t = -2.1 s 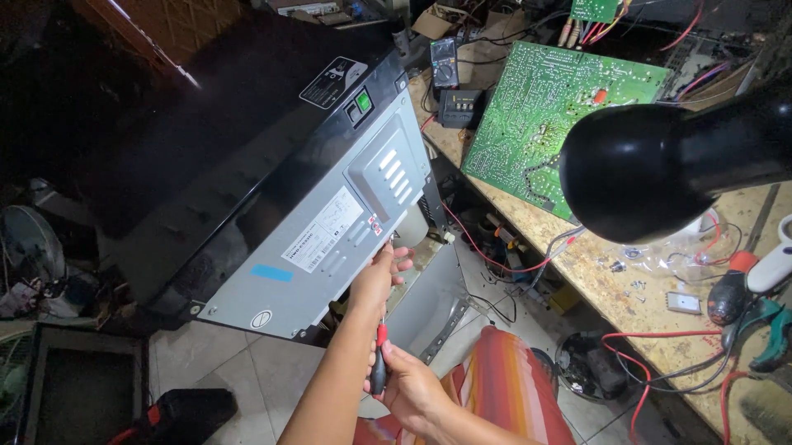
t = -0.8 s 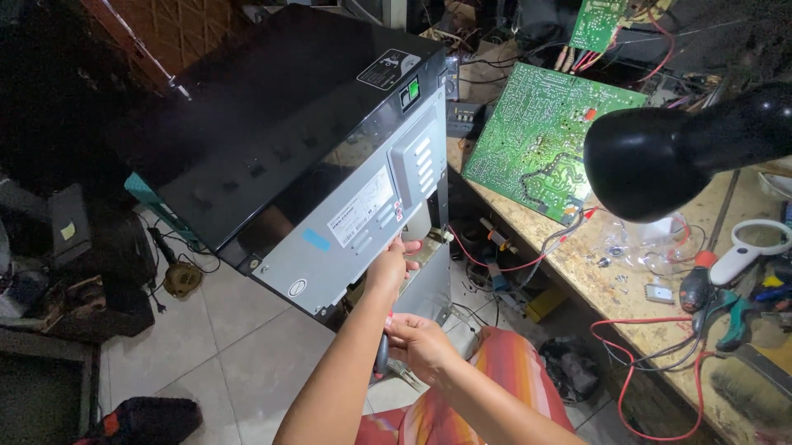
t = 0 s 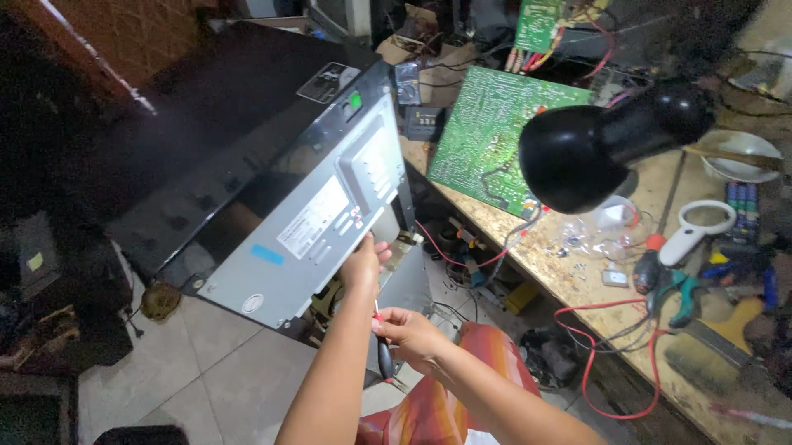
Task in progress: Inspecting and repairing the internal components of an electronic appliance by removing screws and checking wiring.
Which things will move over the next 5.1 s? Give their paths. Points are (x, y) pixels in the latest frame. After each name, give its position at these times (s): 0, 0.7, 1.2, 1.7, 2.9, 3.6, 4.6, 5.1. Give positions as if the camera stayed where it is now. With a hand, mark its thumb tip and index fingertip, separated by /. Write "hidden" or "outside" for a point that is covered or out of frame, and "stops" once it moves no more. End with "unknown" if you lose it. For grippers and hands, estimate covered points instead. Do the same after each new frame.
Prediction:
red and black screwdriver: (380, 333) (568, 361) (647, 303) hidden (650, 294) stops
small round metal thermostat: hidden hidden hidden hidden (519, 276) (466, 321) (371, 257) (358, 242)
left hand: (366, 235)/(370, 236) (450, 263)/(451, 253) (533, 260)/(531, 255) (544, 259)/(537, 254) (518, 285)/(515, 272) (457, 315)/(462, 316) (355, 278)/(345, 277) (349, 253)/(349, 247)
right hand: (375, 326)/(373, 323) (558, 367)/(569, 332) (637, 302)/(648, 294) (601, 253)/(596, 247) (570, 307)/(570, 291) (478, 323)/(473, 324) (379, 260)/(381, 259) (362, 244)/(362, 241)

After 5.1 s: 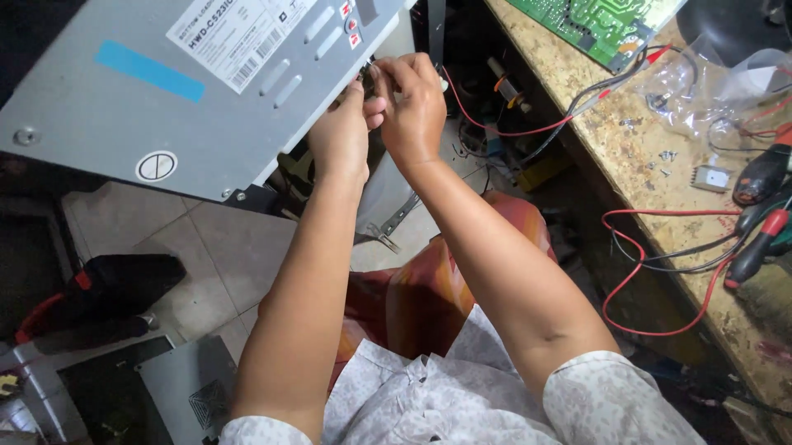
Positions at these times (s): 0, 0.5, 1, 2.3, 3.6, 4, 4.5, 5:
small round metal thermostat: (370, 68) (369, 80) (370, 75) hidden hidden (374, 81) (379, 91) (440, 130)
left hand: (355, 82)/(358, 75) (357, 74)/(347, 75) (357, 66)/(350, 74) (363, 69)/(340, 74) (365, 70)/(352, 77) (363, 70)/(349, 72) (375, 76)/(362, 76) (381, 100)/(366, 86)
right hand: (375, 73)/(376, 67) (373, 77)/(376, 72) (377, 73)/(384, 79) (381, 65)/(406, 36) (381, 66)/(410, 43) (386, 66)/(409, 44) (389, 83)/(394, 72) (455, 132)/(458, 135)

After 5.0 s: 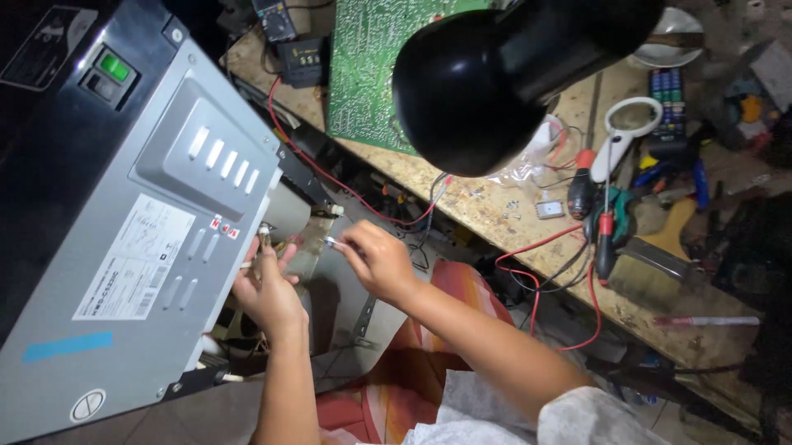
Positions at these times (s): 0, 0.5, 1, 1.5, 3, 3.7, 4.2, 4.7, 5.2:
black desk lamp: (505, 74) (505, 74) (505, 74) (505, 74) (568, 102) (599, 104) stops
small round metal thermostat: (332, 241) (522, 228) stops
left hand: (267, 248)/(251, 241) (383, 272)/(385, 263) (460, 266)/(458, 261) (561, 282)/(555, 276) (692, 194)/(663, 140) (689, 247)/(691, 233) (709, 252)/(720, 228) (704, 249)/(712, 226) (552, 257)/(553, 238)
right hand: (339, 244)/(342, 244) (535, 229)/(535, 231) (539, 228)/(537, 228) (592, 319)/(599, 296) (620, 311)/(645, 275) (607, 326)/(620, 302) (602, 324)/(616, 300) (599, 326)/(619, 300) (599, 326)/(627, 288)

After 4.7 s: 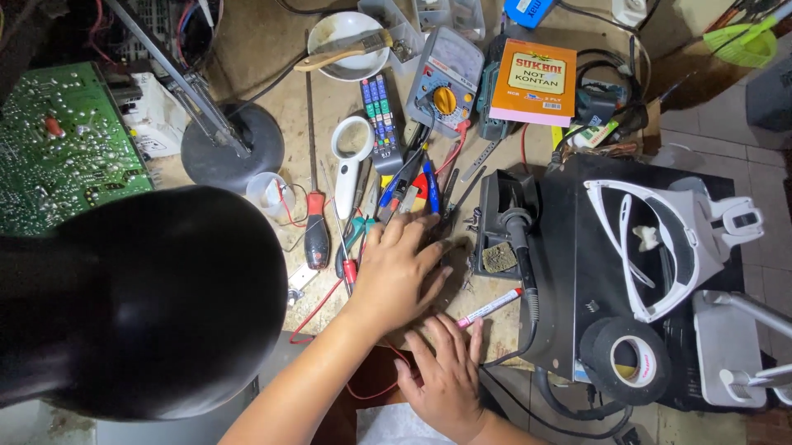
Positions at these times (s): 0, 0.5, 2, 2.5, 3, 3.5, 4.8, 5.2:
small screw: hidden hidden hidden (459, 227) (449, 244) hidden hidden hidden
left hand: (444, 272)/(443, 245) (321, 337)/(312, 320) (447, 202)/(442, 189) (454, 229)/(456, 223) (447, 251)/(435, 219) (461, 273)/(465, 242) (228, 381)/(242, 370) (225, 402)/(233, 380)
right hand: (402, 366)/(409, 333) (401, 368)/(409, 323) (401, 367)/(409, 342) (400, 368)/(406, 336) (400, 370)/(405, 334) (405, 373)/(412, 350) (348, 297)/(356, 262) (286, 313)/(285, 289)

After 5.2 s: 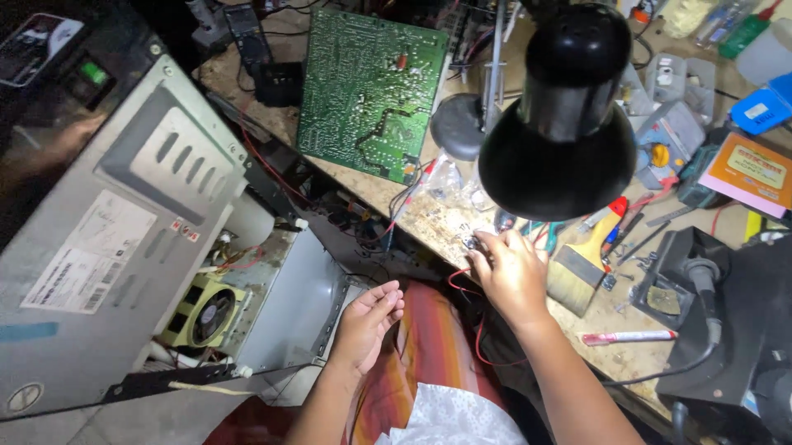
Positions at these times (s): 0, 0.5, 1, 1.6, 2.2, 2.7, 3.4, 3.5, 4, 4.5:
small round metal thermostat: (471, 244) (471, 243) (432, 286) (427, 299) (418, 306) (415, 316) (335, 287) (330, 290) (264, 280) (259, 287)
left hand: (390, 298)/(396, 287) (334, 293)/(333, 282) (420, 294)/(421, 285) (414, 304)/(415, 296) (411, 310)/(415, 300) (407, 315)/(410, 307) (323, 292)/(324, 289) (316, 294)/(316, 290) (250, 286)/(251, 283) (244, 293)/(246, 287)
right hand: (473, 253)/(481, 236) (468, 255)/(471, 241) (435, 299)/(437, 282) (439, 318)/(433, 294) (426, 324)/(422, 307) (423, 332)/(422, 316) (412, 288)/(415, 274) (350, 302)/(348, 284) (266, 280)/(266, 283) (258, 292)/(258, 284)

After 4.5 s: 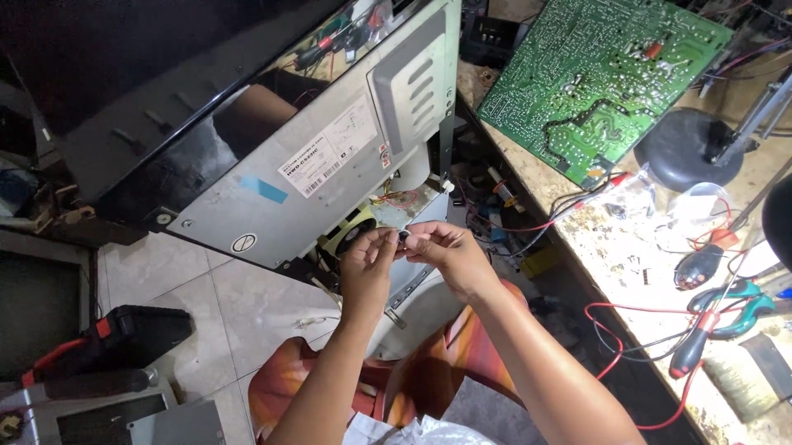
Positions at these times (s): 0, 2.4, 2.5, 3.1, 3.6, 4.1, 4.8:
small round metal thermostat: (403, 236) (391, 201) (394, 201) (393, 203) (398, 205) (403, 230) (405, 260)
left hand: (393, 235)/(394, 230) (383, 205)/(383, 199) (385, 206)/(385, 200) (383, 202)/(383, 196) (388, 204)/(389, 196) (396, 229)/(396, 222) (401, 265)/(402, 254)

